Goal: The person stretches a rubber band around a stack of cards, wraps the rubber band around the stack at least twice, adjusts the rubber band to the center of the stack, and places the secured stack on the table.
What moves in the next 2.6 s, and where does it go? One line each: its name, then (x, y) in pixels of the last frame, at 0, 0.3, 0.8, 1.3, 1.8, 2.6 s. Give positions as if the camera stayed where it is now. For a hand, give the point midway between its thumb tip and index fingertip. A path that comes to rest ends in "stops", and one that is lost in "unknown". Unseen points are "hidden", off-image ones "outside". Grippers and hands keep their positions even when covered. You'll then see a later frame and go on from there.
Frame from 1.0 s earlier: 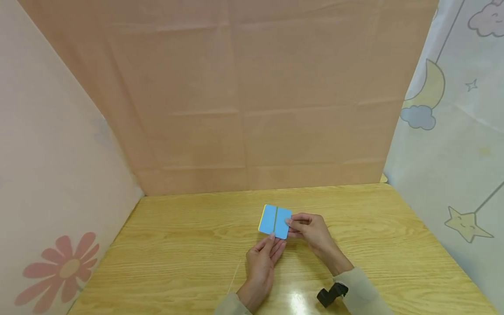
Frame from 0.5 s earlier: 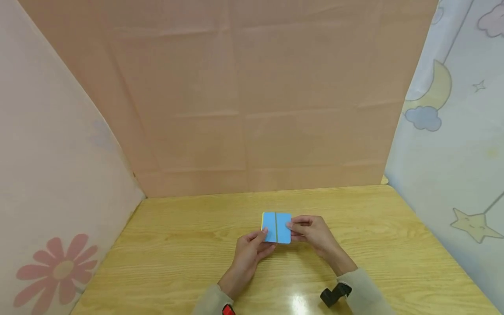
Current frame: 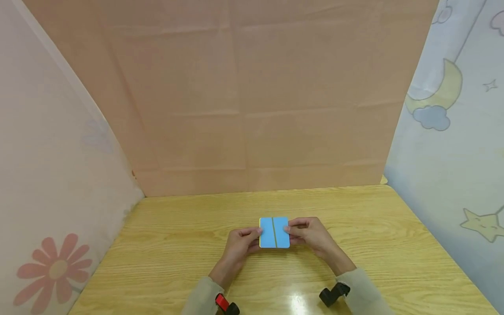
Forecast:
right hand: (289, 230) (288, 230) (275, 219) (272, 225) (275, 228) (278, 228)

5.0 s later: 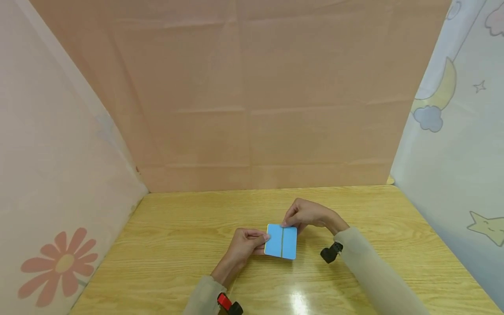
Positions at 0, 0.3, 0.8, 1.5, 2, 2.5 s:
stack of blue cards: (280, 242) (279, 240) (274, 237) (274, 238) (275, 236) (275, 227)
yellow rubber band: (282, 242) (281, 240) (276, 237) (276, 238) (275, 236) (277, 227)
left hand: (273, 239) (272, 239) (267, 237) (267, 238) (268, 237) (269, 229)

